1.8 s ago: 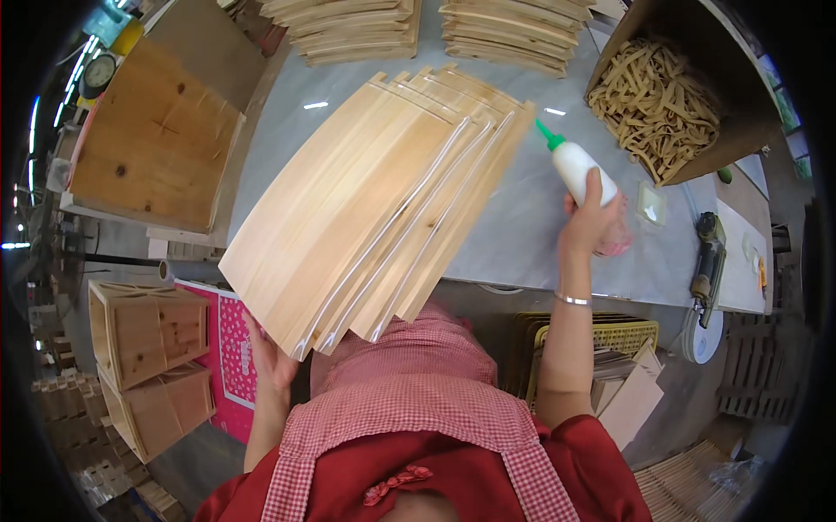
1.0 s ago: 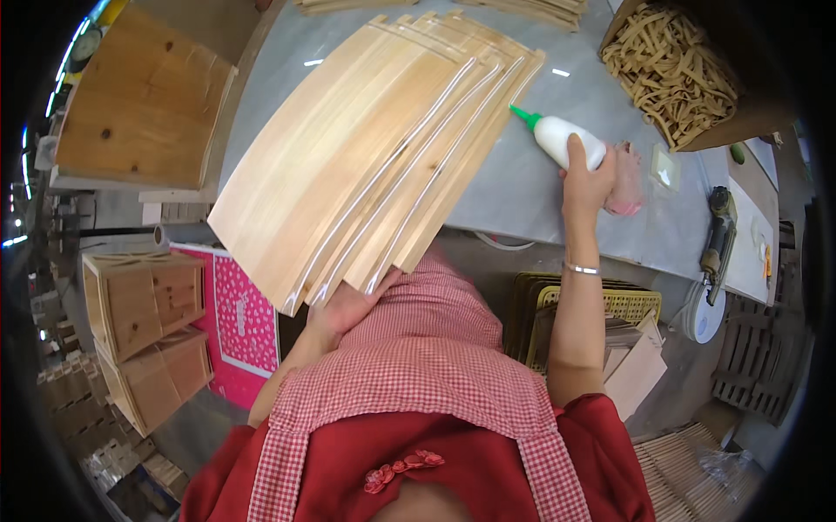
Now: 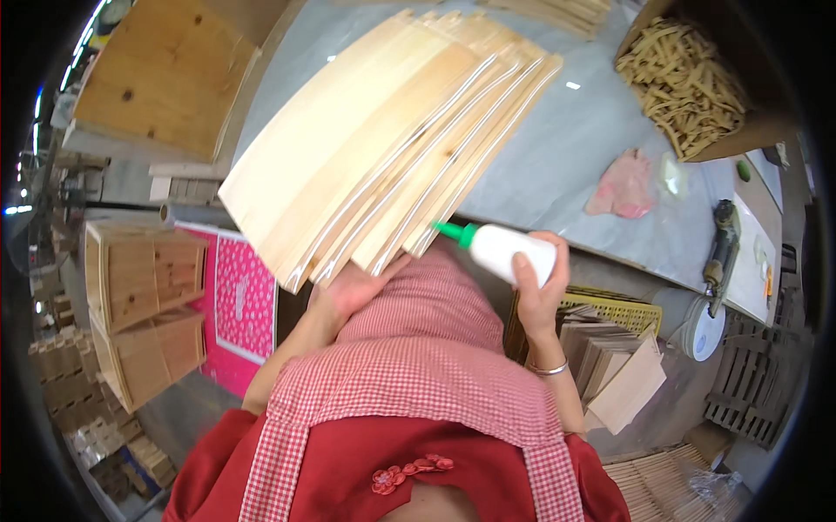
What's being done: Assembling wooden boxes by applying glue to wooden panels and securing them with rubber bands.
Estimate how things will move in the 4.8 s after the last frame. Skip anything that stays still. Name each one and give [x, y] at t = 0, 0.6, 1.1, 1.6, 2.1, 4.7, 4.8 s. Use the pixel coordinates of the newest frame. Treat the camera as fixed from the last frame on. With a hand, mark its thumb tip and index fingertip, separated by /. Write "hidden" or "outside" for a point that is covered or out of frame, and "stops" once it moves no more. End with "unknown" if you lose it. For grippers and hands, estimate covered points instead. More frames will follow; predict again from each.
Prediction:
white glue bottle with green nozzle: [507, 252] [606, 95] [642, 153] [671, 230] [677, 236] stops
plain tapered wooden panel: [340, 144] [350, 137] [348, 139] [340, 143] [316, 153] [106, 254] [122, 240]
tapered wooden panel with small knot: [483, 157] [490, 151] [490, 148] [487, 141] [453, 160] hidden hidden
framed wooden panel with several knots: [444, 167] [449, 161] [445, 164] [449, 158] [418, 178] [402, 138] [402, 138]
left hand: [352, 233]/[385, 221] [351, 245]/[386, 232] [348, 242]/[381, 230] [344, 229]/[382, 221] [262, 207]/[289, 183] [158, 302]/[166, 274] [163, 311]/[170, 264]
right hand: [523, 253]/[539, 237] [610, 92]/[626, 109] [649, 155]/[650, 165] [675, 232]/[688, 245] [590, 163]/[601, 152] unknown

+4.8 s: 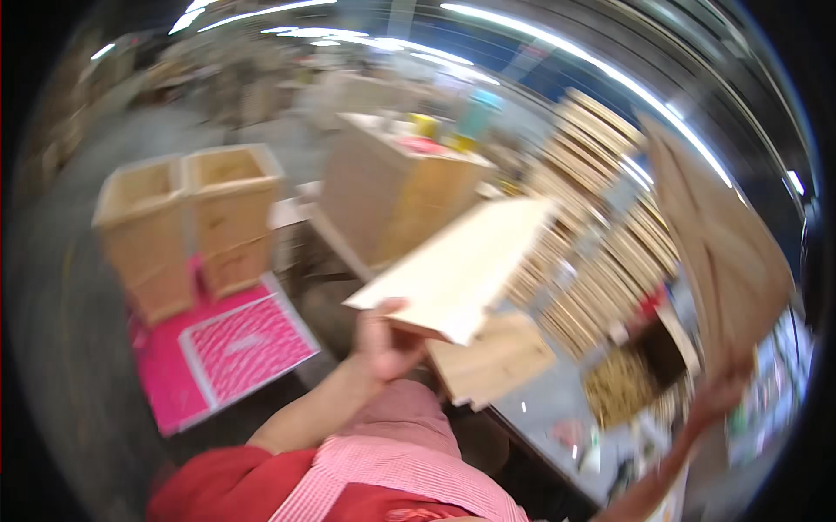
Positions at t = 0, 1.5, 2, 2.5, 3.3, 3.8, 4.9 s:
plain tapered wooden panel: [457, 268] [475, 273] [476, 277] [461, 271] [470, 294] [478, 307] [477, 330]
tapered wooden panel with large brown knot: [718, 254] hidden [657, 163] hidden hidden hidden hidden
tapered wooden panel with small knot: hidden hidden hidden [538, 349] [532, 372] [526, 372] [510, 383]
framed wooden panel with several knots: [494, 359] [494, 359] [509, 357] [476, 324] [469, 290] stops
left hand: [406, 301]/[423, 295] [436, 297]/[443, 296] [423, 302]/[438, 301] [388, 290]/[409, 286] [416, 305]/[427, 300] [440, 343]/[437, 324] [436, 374]/[432, 367]

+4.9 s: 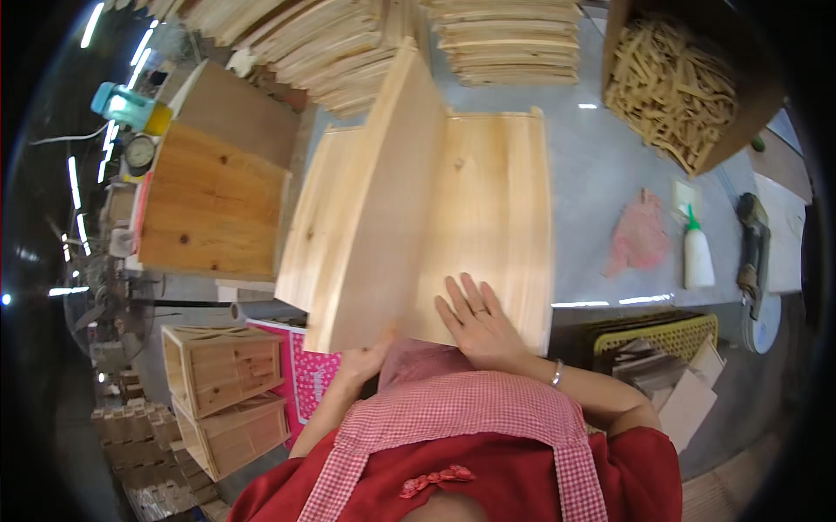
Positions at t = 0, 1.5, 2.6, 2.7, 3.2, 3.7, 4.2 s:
plain tapered wooden panel: [381, 209] [378, 200] [389, 208] [390, 208] [398, 210] [409, 210] [420, 183]
thin square plywood piece: [687, 410] [706, 412] [465, 87] [468, 83] [461, 81] [462, 78] [453, 81]
left hand: [389, 327]/[383, 315] [382, 302]/[376, 284] [387, 320]/[384, 308] [389, 322]/[386, 310] [399, 335]/[401, 328] [401, 335]/[402, 334] [410, 323]/[403, 286]
right hand: [457, 331]/[444, 299] [714, 429]/[718, 423] [496, 70]/[494, 66] [490, 67]/[491, 59] [470, 70]/[477, 54] [470, 68]/[480, 55] outside

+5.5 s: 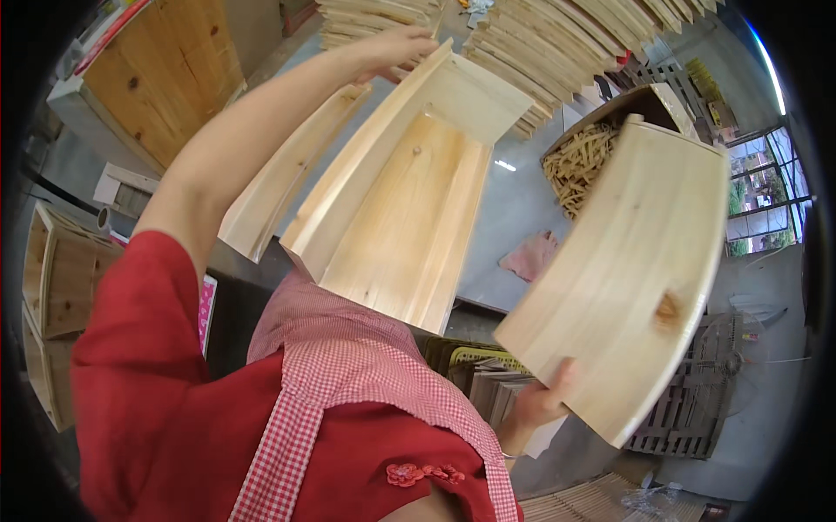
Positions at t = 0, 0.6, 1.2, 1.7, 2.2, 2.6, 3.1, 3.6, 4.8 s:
plain tapered wooden panel: [366, 167] [359, 183] [368, 188] [388, 189] [373, 178] [373, 178] [373, 178] [373, 178] [318, 249]
tapered wooden panel with large brown knot: [627, 274] [526, 241] [512, 241] [502, 239] [508, 236] [448, 349] stops
framed wooden panel with several knots: [285, 176] [285, 176] [285, 176] [285, 176] [273, 164] [205, 148] [499, 139] [453, 180] [453, 188]
left hand: [438, 46]/[433, 37] [468, 69]/[473, 62] [458, 68]/[452, 71] [466, 71]/[458, 66] [216, 224]/[222, 230] [192, 208]/[189, 182] [401, 295]/[451, 263] [333, 266]/[316, 181] [324, 255]/[332, 205]
right hand: [564, 364]/[581, 355] [495, 325]/[510, 315] [467, 331]/[487, 317] [468, 329]/[489, 313] [571, 316]/[576, 294] [599, 339]/[626, 309] [543, 363]/[551, 324] [513, 299]/[498, 253] [483, 285]/[478, 251]

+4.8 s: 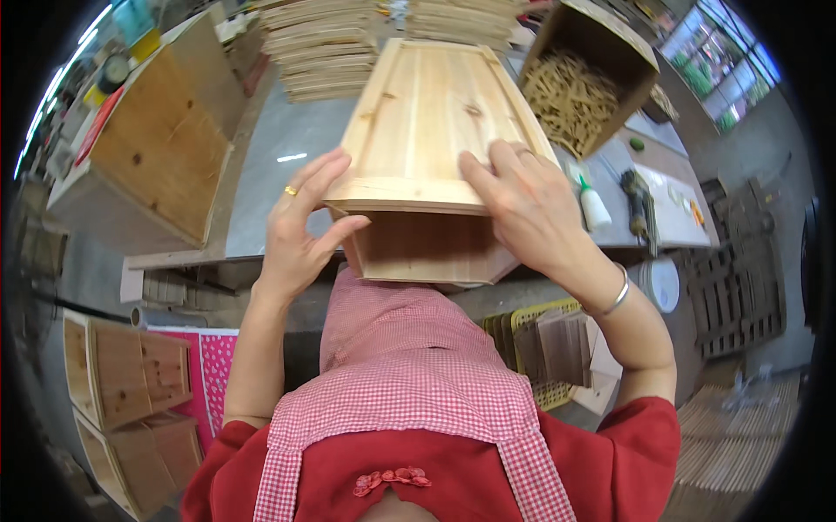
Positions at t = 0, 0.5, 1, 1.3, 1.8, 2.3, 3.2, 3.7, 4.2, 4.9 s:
plain tapered wooden panel: [350, 241] [353, 243] [359, 256] [365, 253] [383, 217] [383, 216] hidden hidden hidden hidden
tapered wooden panel with large brown knot: [502, 258] [521, 245] [500, 244] [500, 246] [501, 246] [506, 244] hidden hidden hidden hidden
framed wooden panel with several knots: [441, 124] [451, 133] [436, 140] [449, 135] [463, 135] [462, 133] [440, 142] [440, 149] [439, 140] [448, 123]
tan rubber band: hidden hidden hidden hidden hidden hidden hidden hidden [540, 71] [440, 236]
left hand: [359, 217]/[352, 169] [352, 212]/[349, 174] [348, 232]/[343, 176] [356, 223]/[353, 170] [398, 120]/[388, 98] [401, 124]/[389, 108] [368, 130]/[361, 100] [366, 138]/[360, 103] [371, 130]/[355, 99] [385, 311]/[343, 296]
right hand: [500, 190]/[482, 162] [554, 226]/[568, 177] [564, 231]/[564, 189] [586, 228]/[571, 182] [560, 151]/[547, 131] [563, 148]/[542, 130] [540, 149]/[545, 157] [520, 142]/[518, 141] [560, 70]/[563, 71] [517, 263]/[540, 245]

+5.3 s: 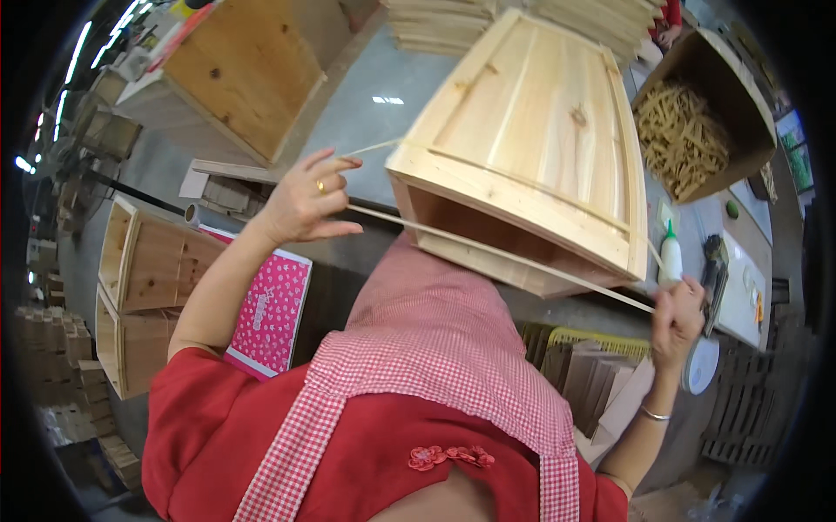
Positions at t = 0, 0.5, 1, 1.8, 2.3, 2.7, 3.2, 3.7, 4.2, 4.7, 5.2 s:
plain tapered wooden panel: [404, 202] [422, 220] [418, 217] [406, 208] [403, 111] [398, 103] [396, 110] hidden hidden hidden hidden
tapered wooden panel with large brown knot: [575, 271] [578, 286] [570, 261] [541, 246] [499, 226] [476, 224] [476, 223] [555, 230] hidden hidden hidden
tapered wooden panel with small knot: [477, 248] [486, 250] [475, 242] [446, 221] [419, 219] [416, 230] [416, 229] [470, 220] [485, 233] [498, 244] [509, 254]
framed wooden panel with several knots: [536, 137] [552, 149] [540, 126] [523, 113] [473, 111] [475, 114] [480, 120] [520, 107] [532, 125] [526, 127] [543, 121]
tan rubber band: [503, 252] [550, 202] [545, 169] [531, 94] [550, 107] [518, 60] [553, 79] stops
left hand: [356, 228]/[341, 203] [395, 233]/[401, 212] [473, 246]/[485, 231] [626, 277]/[631, 265] [439, 211]/[415, 145] [431, 192]/[418, 149] [437, 190]/[425, 149] [413, 189]/[410, 149] [376, 180]/[372, 164] [373, 188]/[365, 181] [371, 169]/[361, 133]
right hand: [660, 291]/[660, 306] [598, 272]/[595, 256] [613, 244]/[631, 214] [635, 113]/[637, 117] [616, 121]/[613, 107] [527, 31]/[535, 32] [487, 100]/[434, 94] [648, 99]/[642, 71] [627, 217]/[630, 214] [611, 176]/[613, 177] [678, 119]/[676, 126]

